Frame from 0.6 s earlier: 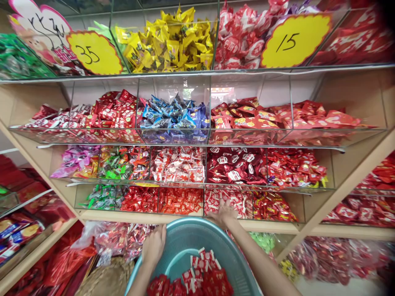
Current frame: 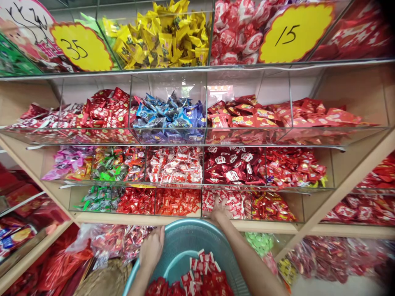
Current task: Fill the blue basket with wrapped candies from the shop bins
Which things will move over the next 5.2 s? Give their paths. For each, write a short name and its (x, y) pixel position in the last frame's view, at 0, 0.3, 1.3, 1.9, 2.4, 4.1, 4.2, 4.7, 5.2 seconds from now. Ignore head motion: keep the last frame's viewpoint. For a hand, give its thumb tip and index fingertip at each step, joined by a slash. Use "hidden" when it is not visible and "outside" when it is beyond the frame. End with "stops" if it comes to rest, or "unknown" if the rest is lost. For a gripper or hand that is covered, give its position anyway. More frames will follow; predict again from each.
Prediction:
blue plastic basket: (187, 277) (187, 276) (190, 282) (191, 290) outside stops
handful of red-and-white candies: hidden hidden (219, 195) (221, 220) (219, 267) hidden (209, 263) (209, 252) (209, 253)
right hand: (202, 212)/(214, 198) (205, 210)/(216, 197) (215, 193)/(219, 191) (216, 209)/(213, 204) (211, 248)/(210, 253) unknown

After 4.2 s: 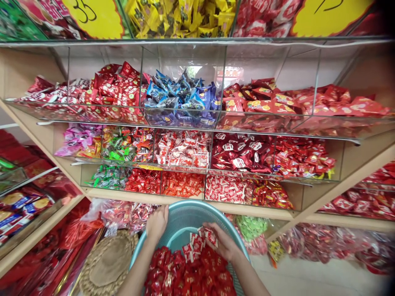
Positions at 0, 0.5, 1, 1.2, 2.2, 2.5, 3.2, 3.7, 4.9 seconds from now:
handful of red-and-white candies: (209, 237) (209, 228) (209, 229) (209, 230) (208, 233) hidden hidden hidden hidden
right hand: (209, 223)/(205, 224) (207, 227)/(207, 221) (209, 230)/(206, 224) (208, 226)/(207, 225) (205, 234)/(204, 227) (208, 231)/(208, 224) (212, 225)/(210, 215) (215, 193)/(222, 186) (215, 194)/(214, 184)

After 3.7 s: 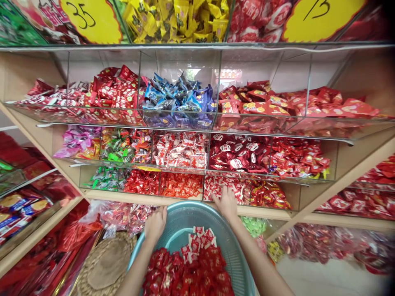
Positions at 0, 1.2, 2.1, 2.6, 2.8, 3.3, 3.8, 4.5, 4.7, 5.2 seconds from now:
handful of red-and-white candies: hidden (215, 191) (216, 216) (213, 230) (210, 223) (197, 237) (197, 230) (198, 235) (197, 235) (214, 221)
right hand: (214, 194)/(220, 187) (214, 195)/(213, 185) (211, 216)/(210, 216) (217, 234)/(211, 228) (205, 228)/(206, 227) (195, 244)/(191, 242) (194, 233)/(193, 231) (197, 238)/(195, 234) (196, 240)/(195, 236) (211, 221)/(208, 221)

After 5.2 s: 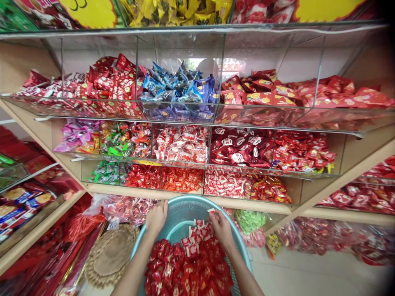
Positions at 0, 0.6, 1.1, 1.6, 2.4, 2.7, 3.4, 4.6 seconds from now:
handful of red-and-white candies: hidden hidden hidden hidden (212, 186) (214, 183) (221, 186) (209, 213)
right hand: (211, 214)/(208, 214) (208, 218)/(207, 212) (210, 189)/(212, 176) (206, 190)/(210, 182) (208, 188)/(209, 183) (211, 185)/(212, 181) (222, 180)/(222, 180) (203, 214)/(203, 211)

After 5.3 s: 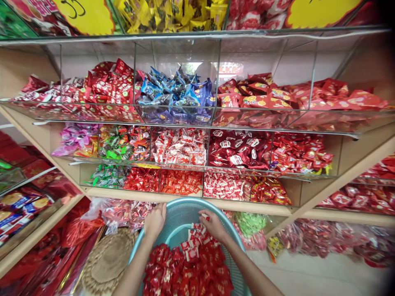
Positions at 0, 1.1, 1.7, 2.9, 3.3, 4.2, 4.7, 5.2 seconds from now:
right hand: (201, 217)/(198, 214) (216, 227)/(209, 221) (220, 230)/(212, 227) (211, 217)/(210, 216) (222, 189)/(231, 180) (222, 189)/(227, 182) (231, 177)/(233, 180) (228, 176)/(228, 178)

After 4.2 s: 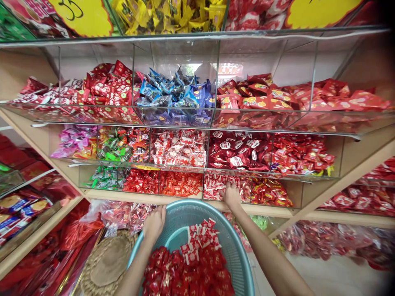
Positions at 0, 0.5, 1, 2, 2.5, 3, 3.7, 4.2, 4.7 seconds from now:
handful of red-and-white candies: hidden (236, 183) (230, 187) (205, 227) (212, 222) (211, 230) (210, 241) (210, 242) (216, 240)
right hand: (222, 190)/(227, 184) (231, 179)/(233, 181) (228, 178)/(228, 180) (201, 230)/(201, 227) (205, 220)/(207, 219) unknown

